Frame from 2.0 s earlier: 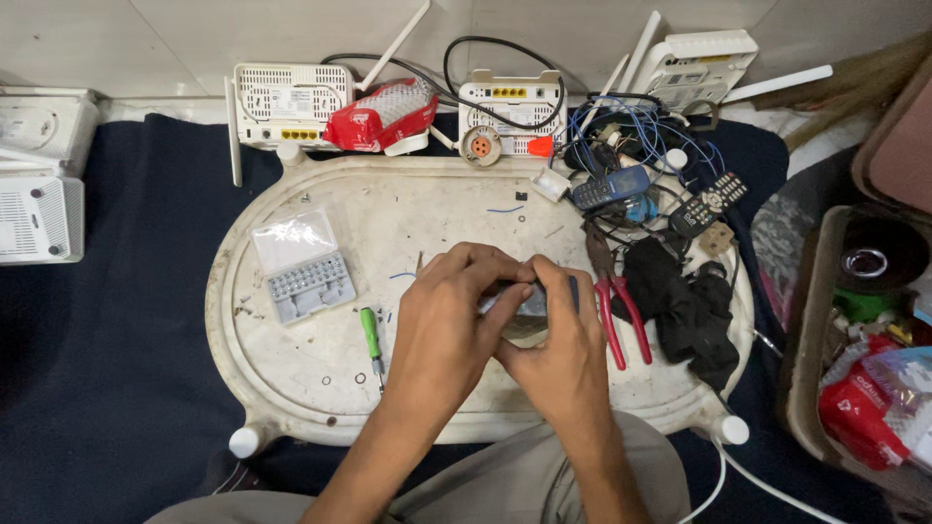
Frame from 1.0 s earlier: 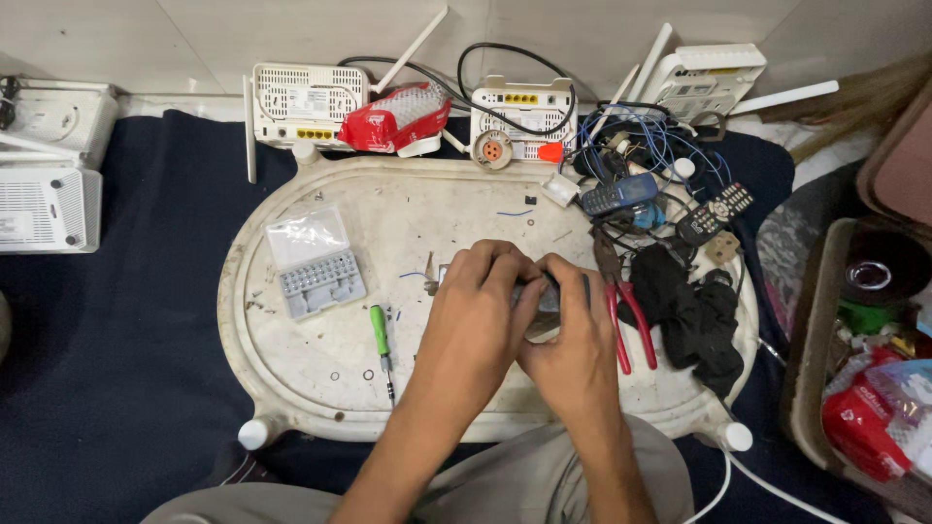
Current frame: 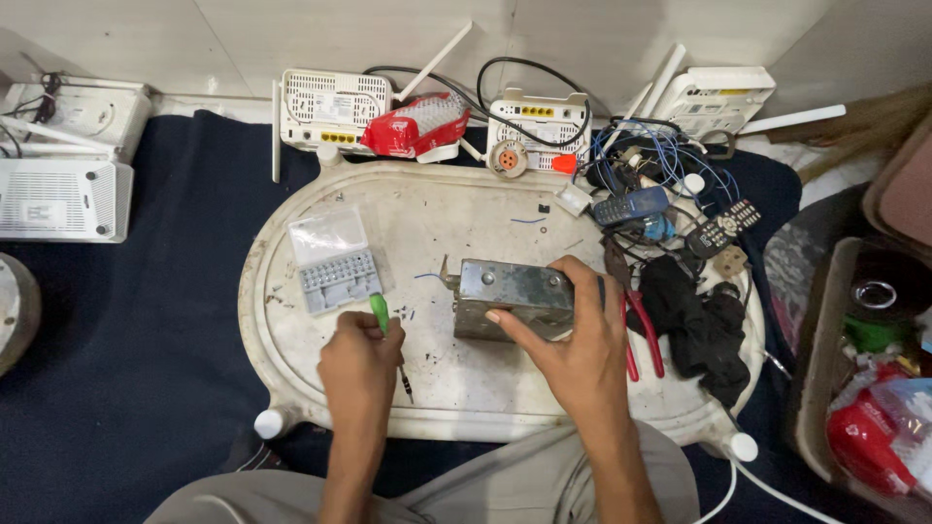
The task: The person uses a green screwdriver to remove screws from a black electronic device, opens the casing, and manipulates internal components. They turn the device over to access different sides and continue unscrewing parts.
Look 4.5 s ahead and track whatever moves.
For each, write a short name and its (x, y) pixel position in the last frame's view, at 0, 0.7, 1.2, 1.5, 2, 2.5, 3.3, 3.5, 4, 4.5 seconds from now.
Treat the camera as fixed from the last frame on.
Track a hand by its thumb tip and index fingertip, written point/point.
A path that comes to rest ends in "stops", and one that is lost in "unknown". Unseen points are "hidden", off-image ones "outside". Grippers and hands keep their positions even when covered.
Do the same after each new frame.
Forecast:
green screwdriver: (386, 329) (541, 225) (520, 213) (517, 211) (528, 214) (559, 218) (564, 214) (570, 215) (602, 207) (550, 209)
black metal set-top box: (515, 300) (536, 304) (533, 303) (531, 302) (531, 303) (544, 308) (537, 302) (536, 305) (545, 301) (528, 300)
left hand: (396, 322)/(374, 327) (543, 226)/(526, 201) (514, 211)/(502, 187) (514, 212)/(502, 187) (526, 216)/(511, 181) (561, 237)/(567, 188) (565, 238)/(564, 179) (561, 246)/(560, 140) (593, 234)/(616, 162) (545, 211)/(540, 140)

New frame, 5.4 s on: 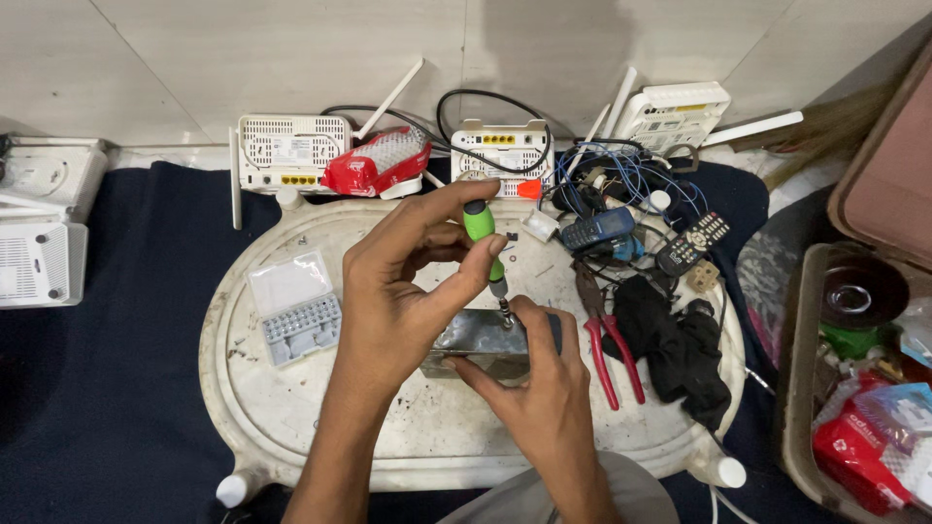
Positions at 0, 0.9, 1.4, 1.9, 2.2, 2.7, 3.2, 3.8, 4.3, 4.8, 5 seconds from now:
green screwdriver: (491, 256) (512, 256) (531, 274) (527, 275) (534, 291) hidden hidden (521, 264) stops
black metal set-top box: (488, 342) (492, 344) (491, 336) (514, 348) (492, 329) (512, 330) (514, 330) (500, 327) (510, 336) (547, 317) (519, 329)
left hand: (497, 251)/(486, 185) (524, 266)/(517, 203) (537, 301)/(549, 235) (556, 261)/(568, 214) (567, 297)/(559, 247) (557, 289)/(562, 228) (530, 276)/(541, 229) (524, 276)/(536, 240) (552, 269)/(551, 216) (541, 278)/(560, 212) (553, 301)/(572, 239)
right hand: (457, 364)/(515, 298) (458, 362)/(515, 289) (480, 359)/(515, 291) (471, 369)/(514, 303) (483, 352)/(526, 287) (494, 355)/(529, 291) (492, 351)/(528, 287) (490, 350)/(523, 286) (487, 351)/(525, 289) (487, 347)/(526, 279) (489, 340)/(515, 293)

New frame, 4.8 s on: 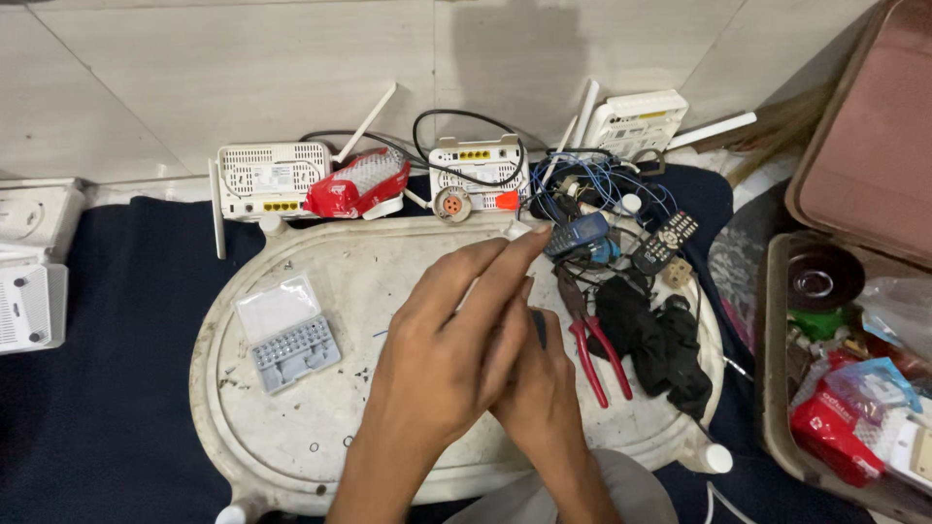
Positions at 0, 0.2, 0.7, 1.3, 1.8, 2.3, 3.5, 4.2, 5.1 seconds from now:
black metal set-top box: (533, 329) (507, 342) (487, 334) (485, 342) (490, 345) (486, 334) (475, 331) (482, 339) (491, 342)
left hand: (523, 293)/(536, 232) (537, 314)/(549, 256) (531, 299)/(515, 252) (517, 283)/(530, 235) (500, 294)/(503, 261) (532, 294)/(536, 252) (526, 295)/(523, 266) (519, 295)/(527, 255) (517, 293)/(514, 251)

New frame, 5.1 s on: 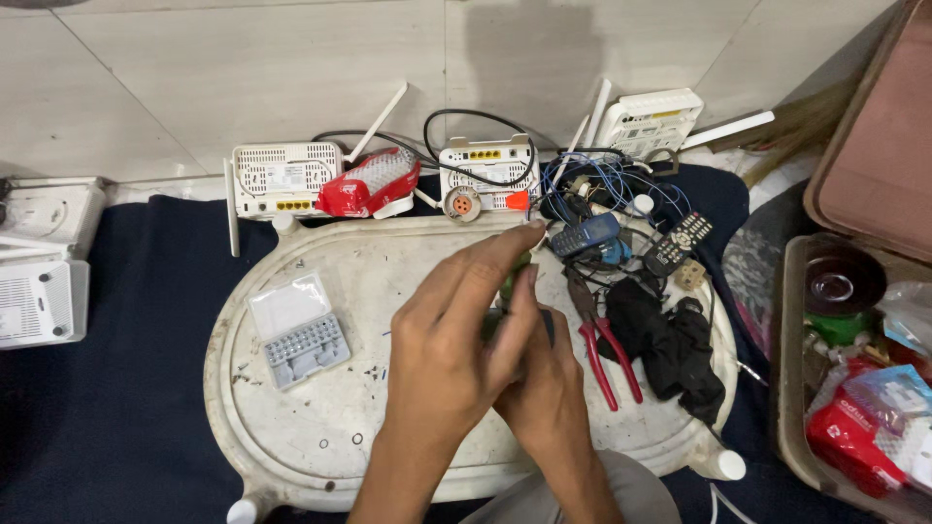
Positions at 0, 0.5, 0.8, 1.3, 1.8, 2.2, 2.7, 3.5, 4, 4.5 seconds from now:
green screwdriver: (511, 284) (515, 296) (509, 285) (500, 268) (519, 285) (495, 289) (501, 276) stops
left hand: (528, 287)/(525, 244) (549, 293)/(541, 245) (520, 299)/(533, 246) (505, 276)/(502, 237) (537, 307)/(531, 258) (525, 292)/(512, 256) (512, 301)/(507, 235) (506, 301)/(498, 244) (508, 309)/(493, 256) (515, 304)/(495, 251)
right hand: (484, 357)/(519, 287) (490, 352)/(511, 293) (486, 361)/(517, 294) (477, 370)/(512, 299) (485, 360)/(511, 307) (476, 368)/(520, 296) (471, 367)/(525, 295) (473, 372)/(538, 307) stops

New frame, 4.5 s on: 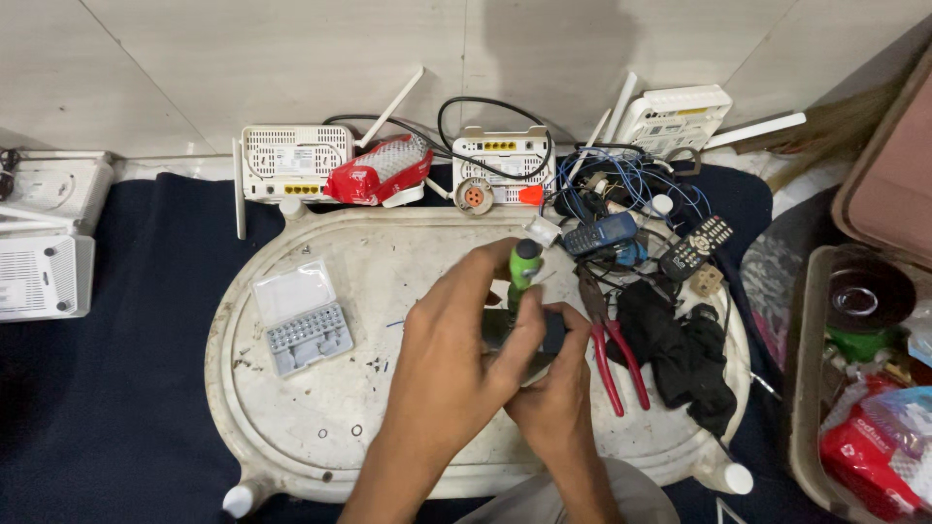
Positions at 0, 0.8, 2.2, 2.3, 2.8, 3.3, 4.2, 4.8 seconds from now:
green screwdriver: (521, 275) (519, 285) (506, 281) (469, 278) (384, 388) (425, 446) (444, 466) (333, 374)
black metal set-top box: (511, 339) (520, 345) (513, 338) (503, 338) (500, 365) (521, 377) (494, 335) (488, 352)
left hand: (535, 301)/(516, 245) (527, 319)/(513, 263) (508, 311)/(511, 274) (483, 305)/(494, 273) (443, 396)/(421, 336) (482, 435)/(449, 390) (495, 440)/(459, 395) (396, 358)/(373, 311)
right hand: (488, 360)/(553, 304) (492, 364)/(555, 308) (485, 363)/(552, 302) (481, 359)/(551, 302) (518, 377)/(554, 324) (579, 335)/(566, 298) (581, 356)/(583, 293) (580, 364)/(584, 286)

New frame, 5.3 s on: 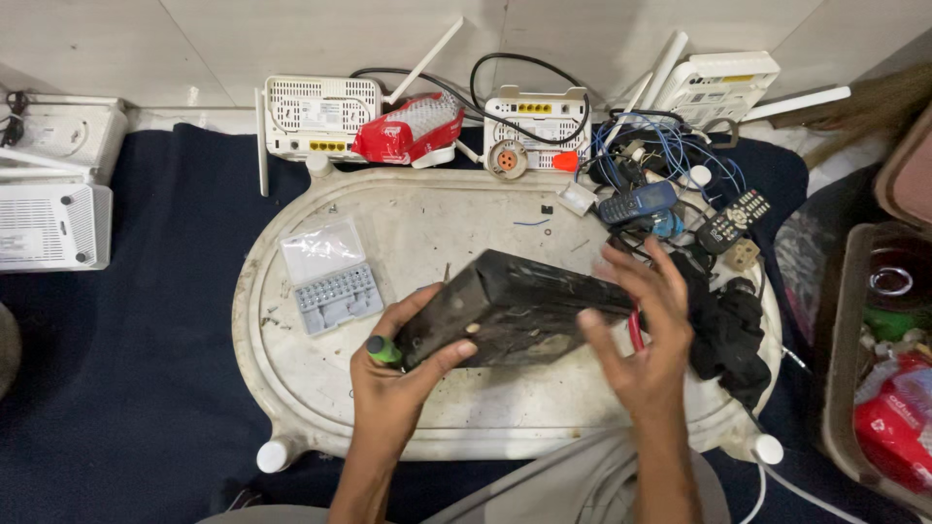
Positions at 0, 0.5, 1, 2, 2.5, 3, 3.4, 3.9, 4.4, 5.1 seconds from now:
green screwdriver: (384, 351) (423, 369) (402, 359) (404, 359) (420, 363) (422, 357) (418, 343) (434, 356) (390, 332) (362, 328)
black metal set-top box: (510, 310) (508, 321) (500, 325) (501, 331) (499, 328) (497, 331) (490, 332) (491, 337) (497, 328) (505, 361)
left hand: (470, 351)/(440, 294) (493, 362)/(464, 304) (472, 365)/(449, 302) (468, 352)/(456, 305) (463, 335)/(446, 291) (474, 329)/(437, 296) (467, 323)/(431, 296) (468, 325)/(439, 300) (432, 300)/(409, 291) (406, 298)/(403, 279)
right hand: (584, 311)/(606, 264) (493, 330)/(539, 267) (516, 327)/(514, 271) (546, 315)/(528, 271) (535, 321)/(518, 282) (520, 320)/(505, 277) (509, 328)/(497, 283) (509, 336)/(497, 291) (638, 313)/(632, 292) (624, 301)/(599, 299)

